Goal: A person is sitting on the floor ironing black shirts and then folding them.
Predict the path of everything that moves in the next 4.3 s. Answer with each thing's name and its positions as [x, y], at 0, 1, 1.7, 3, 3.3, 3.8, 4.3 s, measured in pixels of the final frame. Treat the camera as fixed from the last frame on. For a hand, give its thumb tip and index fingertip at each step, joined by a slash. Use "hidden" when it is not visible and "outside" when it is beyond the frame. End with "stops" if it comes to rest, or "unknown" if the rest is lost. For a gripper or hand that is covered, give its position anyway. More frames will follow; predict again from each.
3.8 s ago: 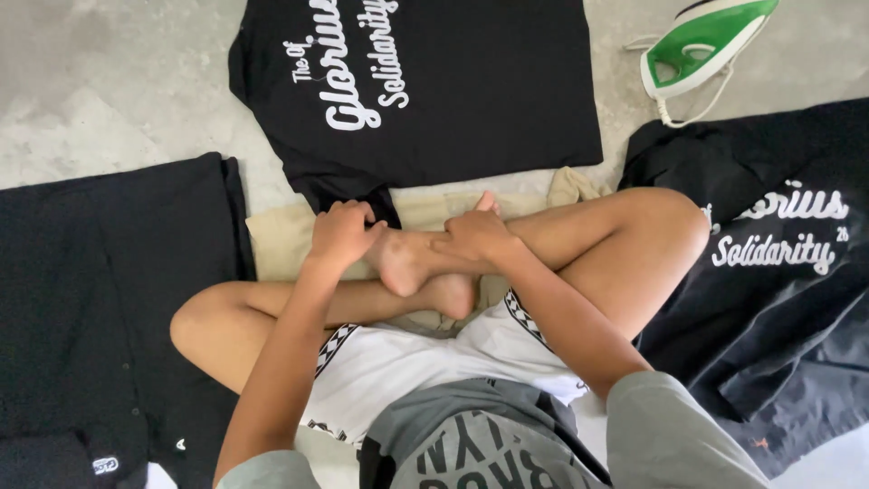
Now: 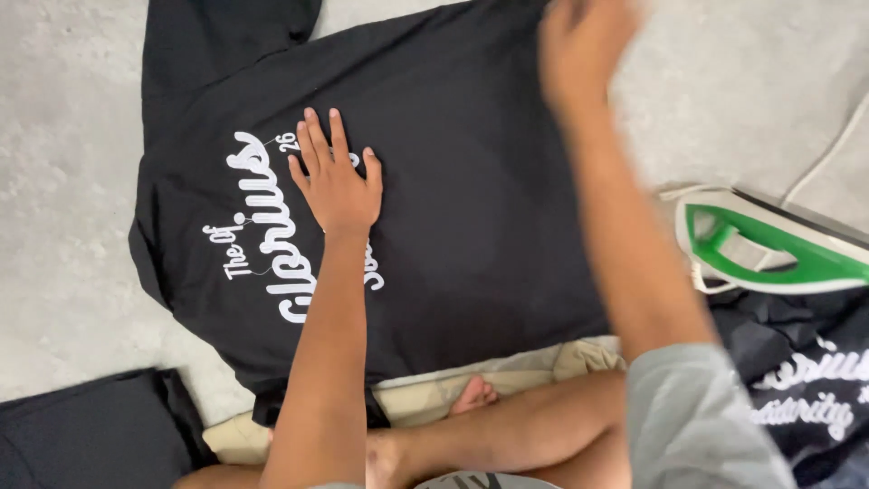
black shirt with white lettering: [407, 204] [418, 152] [406, 173] [420, 204] [418, 208] [436, 217] [438, 205]
left hand: [367, 153]/[333, 115] [300, 150]/[241, 109] [287, 358]/[282, 343] [277, 383]/[277, 389] [283, 380]/[282, 383] [264, 316]/[263, 311] [257, 306]/[267, 306]

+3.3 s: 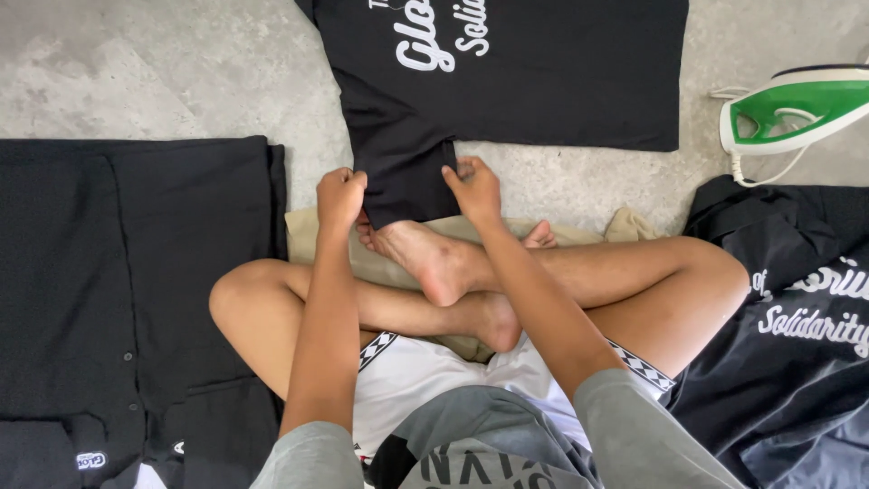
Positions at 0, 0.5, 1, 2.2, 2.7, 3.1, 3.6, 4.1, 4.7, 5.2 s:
black shirt with white lettering: [509, 43] [518, 68] [518, 66] [511, 74] [518, 69] [505, 58] [504, 43] [511, 39] [522, 48] [538, 49]
left hand: [362, 180]/[359, 187] [356, 125]/[350, 133] [348, 125]/[354, 133] [448, 178]/[462, 185] [447, 189]/[453, 196] [477, 143]/[472, 156] [466, 136]/[467, 144] [576, 152]/[567, 167] [592, 153]/[595, 163] [601, 168]/[604, 192]
right hand: [444, 172]/[457, 166] [450, 160]/[459, 159] [472, 160]/[469, 161] [475, 148]/[476, 155] [511, 143]/[508, 153] [550, 140]/[541, 149] [664, 144]/[660, 153] [671, 143]/[672, 153] [686, 153]/[688, 150] [623, 152]/[635, 145]

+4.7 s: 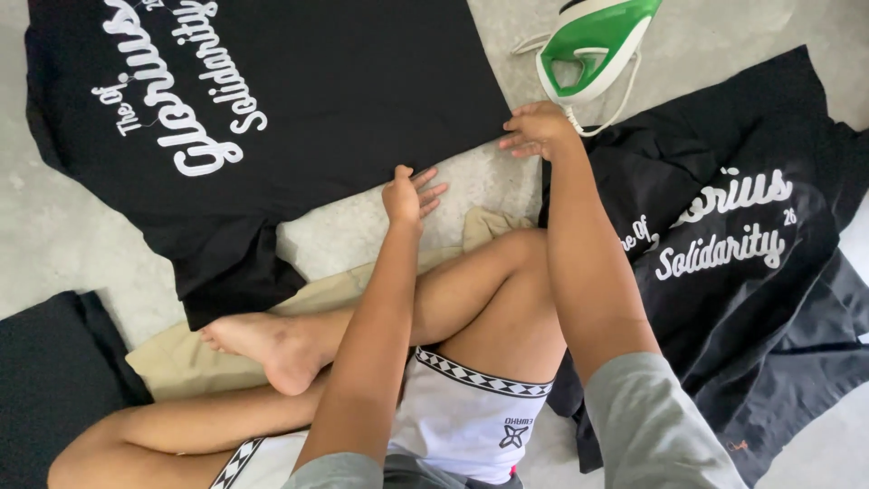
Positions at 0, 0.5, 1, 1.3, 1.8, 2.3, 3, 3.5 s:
black shirt with white lettering: [289, 79] [288, 86] [229, 103] [219, 120] [190, 149] [200, 180] [195, 168] [99, 183]
left hand: [406, 167]/[421, 170] [412, 187]/[434, 203] [158, 318]/[150, 317] [183, 329]/[195, 323] [174, 337]/[151, 313] [188, 371]/[183, 343] [121, 307]/[120, 300] [100, 305]/[108, 310]
right hand: [504, 124]/[512, 114] [430, 158]/[445, 141] [247, 336]/[269, 300] [266, 343]/[266, 311] [232, 342]/[240, 298] [273, 326]/[280, 322] [128, 293]/[103, 281] [8, 245]/outside

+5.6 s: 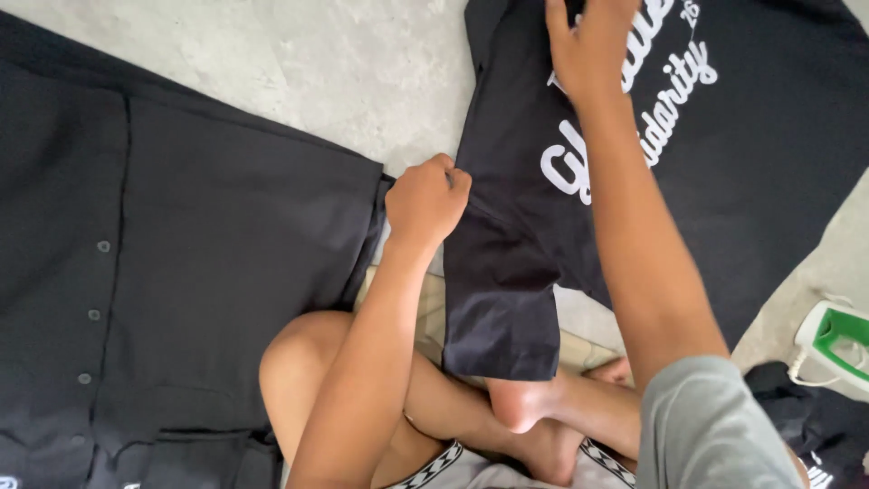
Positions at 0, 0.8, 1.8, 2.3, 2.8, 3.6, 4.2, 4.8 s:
black shirt with white lettering: [699, 143] [689, 190] [681, 212] [679, 207] [678, 208] [672, 188] [651, 164] [655, 170]
left hand: [453, 175]/[449, 175] [460, 183]/[445, 183] [599, 319]/[600, 307] [588, 314]/[583, 302] [591, 310]/[586, 301] [601, 316]/[601, 307] [629, 333]/[638, 322] [630, 330]/[637, 317]

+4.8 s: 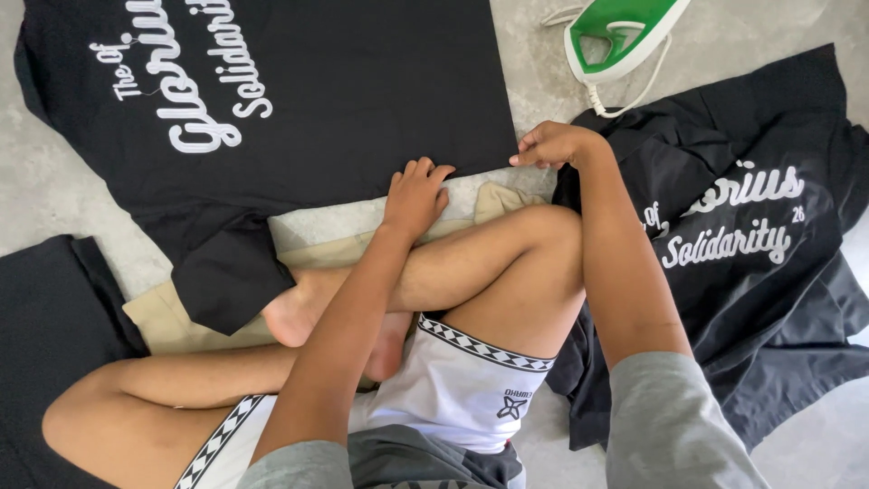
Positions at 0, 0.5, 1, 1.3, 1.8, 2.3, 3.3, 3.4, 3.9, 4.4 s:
black shirt with white lettering: [299, 68] [306, 74] [305, 76] [305, 76] [304, 80] [318, 81] [327, 86] stops
left hand: [445, 193]/[448, 176] [438, 187]/[437, 182] [434, 190]/[432, 186] [437, 192]/[431, 187] [438, 189]/[430, 190] [451, 194]/[415, 155] [461, 201]/[408, 150] stops
right hand: [517, 164]/[525, 161] [515, 171]/[518, 167] [511, 165]/[519, 170] [517, 177]/[522, 172] [521, 178]/[531, 163] [445, 178]/[430, 124] [509, 192]/[512, 99] [513, 189]/[521, 95] [479, 194]/[461, 110] [477, 188]/[475, 100]

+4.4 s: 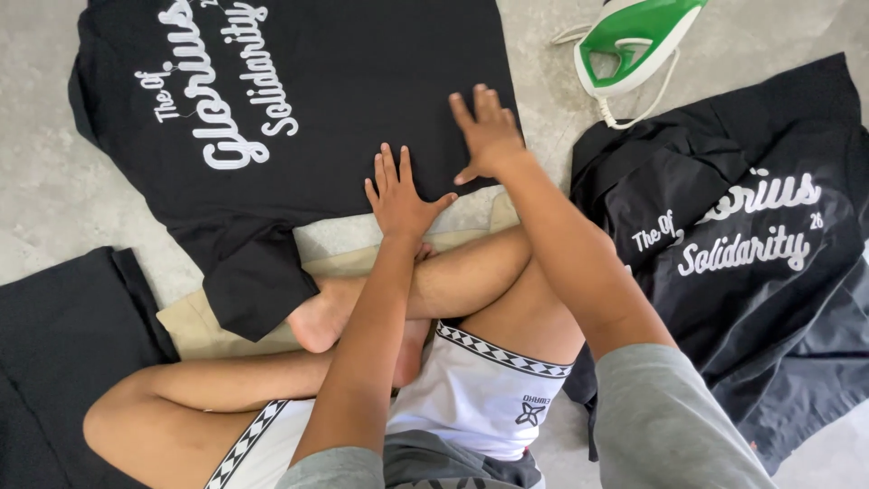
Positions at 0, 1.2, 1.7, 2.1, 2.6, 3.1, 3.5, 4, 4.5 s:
black shirt with white lettering: [319, 84] [318, 82] [322, 74] [310, 71] [308, 70] [314, 71] [316, 71] [314, 68] [312, 79]
left hand: [454, 198]/[400, 151] [448, 194]/[401, 149] [363, 129]/[330, 99] [359, 124]/[325, 92] [354, 119]/[315, 90] [359, 121]/[323, 94] [355, 119]/[318, 93] [357, 121]/[319, 93] [362, 127]/[318, 95]
right hand: [467, 184]/[462, 98] [460, 162]/[488, 96] [443, 128]/[458, 80] [326, 88]/[331, 41] [434, 43]/outside [339, 93]/[344, 51] [463, 49]/[475, 5] [377, 88]/[381, 40] [441, 94]/[463, 52]

